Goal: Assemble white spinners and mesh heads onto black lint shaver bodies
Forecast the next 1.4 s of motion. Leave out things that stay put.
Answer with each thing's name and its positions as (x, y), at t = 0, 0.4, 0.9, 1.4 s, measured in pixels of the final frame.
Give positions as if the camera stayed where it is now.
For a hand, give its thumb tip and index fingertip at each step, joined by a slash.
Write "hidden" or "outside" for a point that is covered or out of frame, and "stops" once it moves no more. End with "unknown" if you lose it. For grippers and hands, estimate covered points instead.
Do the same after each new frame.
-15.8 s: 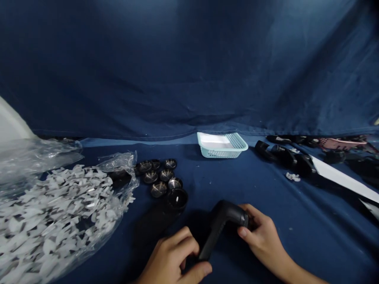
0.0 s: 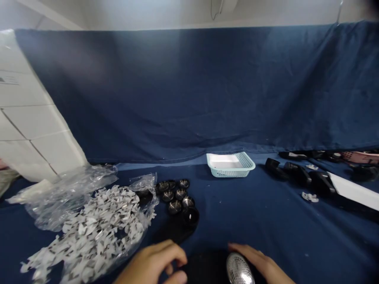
black lint shaver with mesh head: (220, 268) (227, 264) (208, 255) (205, 254)
left hand: (183, 274)/(185, 263) outside/(235, 262) outside/(219, 278) outside/(215, 263)
right hand: outside/(227, 242) outside/(217, 236) outside/(183, 244) (198, 275)/(180, 236)

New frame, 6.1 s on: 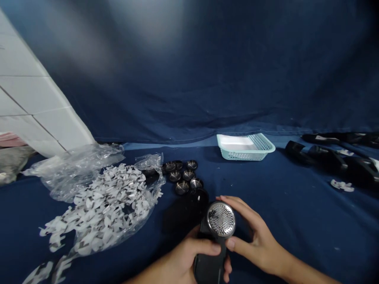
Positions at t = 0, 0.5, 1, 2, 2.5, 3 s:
black lint shaver with mesh head: (214, 241) (217, 228) (223, 218) (221, 222) (224, 242) (225, 240)
left hand: (219, 249)/(227, 242) (208, 216)/(236, 242) (203, 211)/(237, 234) (205, 216)/(237, 248) (200, 217)/(236, 271) (202, 218)/(232, 254)
right hand: (225, 241)/(220, 201) (229, 214)/(223, 191) (229, 197)/(221, 191) (230, 209)/(229, 189) (228, 255)/(220, 209) (222, 237)/(224, 206)

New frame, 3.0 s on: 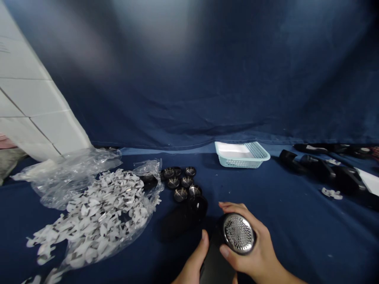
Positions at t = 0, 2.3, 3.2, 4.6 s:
black lint shaver with mesh head: (226, 248) outside stops
black lint shaver body: (184, 219) (184, 219) (184, 219) (209, 258)
white plastic spinner: hidden hidden (143, 194) (201, 232)
left hand: (202, 227)/(232, 263) (56, 187)/(57, 184) (145, 201)/(150, 185) (198, 244)/(203, 227)

